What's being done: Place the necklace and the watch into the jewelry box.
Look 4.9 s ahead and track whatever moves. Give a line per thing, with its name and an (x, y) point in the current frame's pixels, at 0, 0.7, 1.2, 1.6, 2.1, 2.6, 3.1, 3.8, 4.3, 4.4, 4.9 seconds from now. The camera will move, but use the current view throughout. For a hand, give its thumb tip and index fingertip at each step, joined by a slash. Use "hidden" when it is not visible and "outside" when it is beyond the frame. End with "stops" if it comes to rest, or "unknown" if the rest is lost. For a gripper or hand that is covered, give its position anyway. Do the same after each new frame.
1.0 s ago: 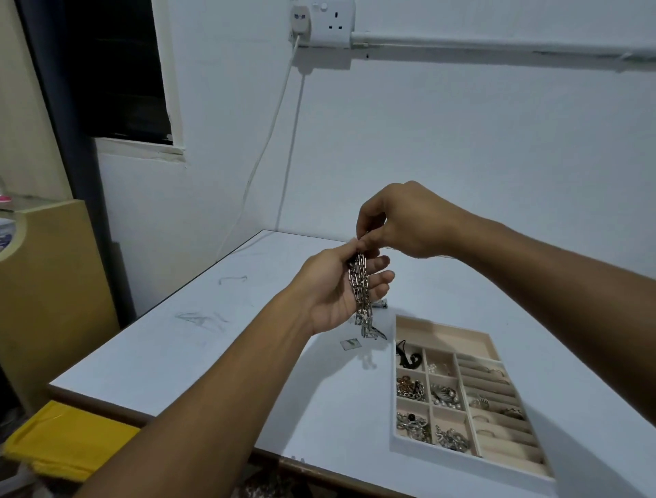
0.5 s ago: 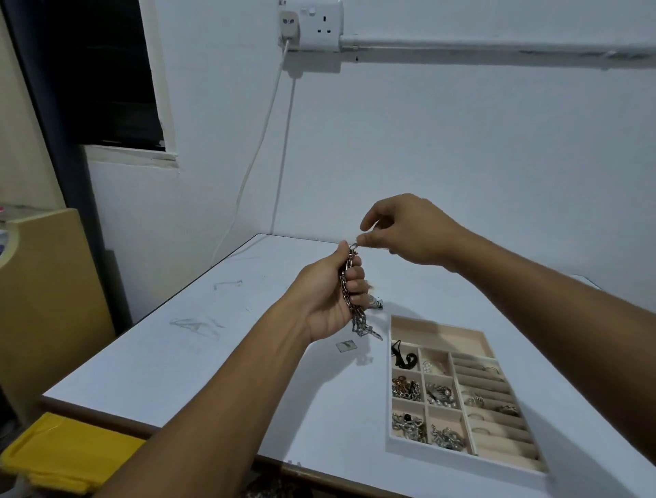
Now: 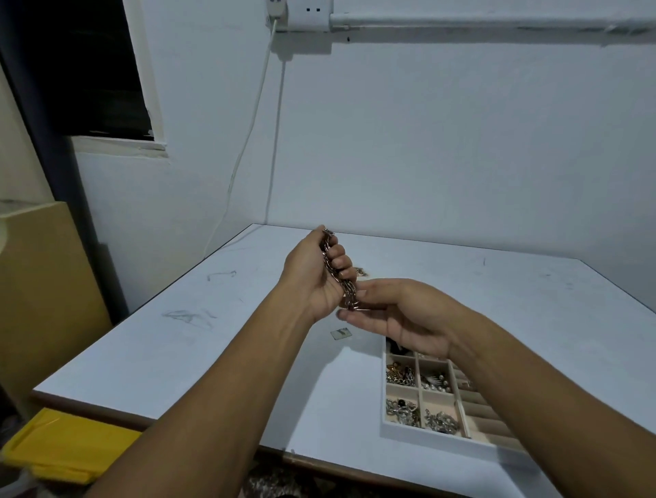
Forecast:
silver chain necklace: (337, 275) (400, 296) (424, 298) (435, 319) (445, 322) (433, 320) (421, 317) (430, 317) (430, 320) (429, 319) (405, 317)
left hand: (330, 230)/(333, 243) (372, 264)/(379, 271) (396, 265)/(409, 276) (429, 278)/(426, 293) (442, 331)/(428, 321) (410, 314)/(414, 312) (405, 325)/(404, 315) (411, 320)/(412, 314) (405, 309)/(408, 311) (404, 303)/(406, 304) (347, 324)/(350, 314)
right hand: (355, 298)/(339, 299) (414, 296)/(415, 292) (445, 306)/(444, 299) (453, 326)/(450, 321) (461, 322)/(450, 323) (456, 320)/(446, 323) (429, 323)/(428, 317) (444, 324)/(438, 323) (452, 316)/(445, 323) (456, 309)/(450, 314) (407, 285)/(399, 279)

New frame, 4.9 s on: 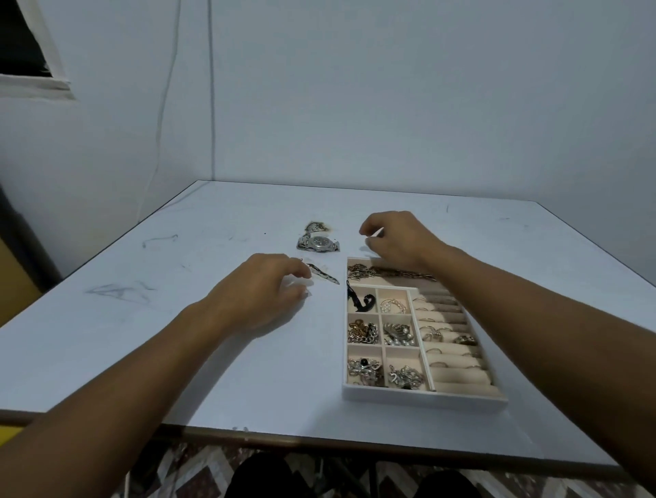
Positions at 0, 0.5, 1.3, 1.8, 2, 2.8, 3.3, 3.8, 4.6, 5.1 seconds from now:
silver wristwatch: (320, 243) (301, 243) (321, 232) (397, 268) (401, 278) (406, 278) (400, 278) (399, 279) (400, 279) (406, 275)
left hand: (306, 285)/(309, 273) (293, 297)/(301, 287) (301, 244)/(301, 223) (382, 256)/(373, 257) (393, 270)/(376, 278) (396, 277)/(377, 277) (378, 279)/(372, 281) (383, 274)/(369, 272) (375, 273)/(361, 264) (360, 325)/(371, 310)
right hand: (370, 237)/(361, 231) (311, 243)/(319, 251) (319, 241)/(326, 239) (391, 259)/(393, 259) (395, 262)/(391, 271) (420, 281)/(410, 281) (418, 278)/(411, 278) (418, 279)/(411, 277) (434, 280)/(423, 277) (473, 347)/(461, 303)

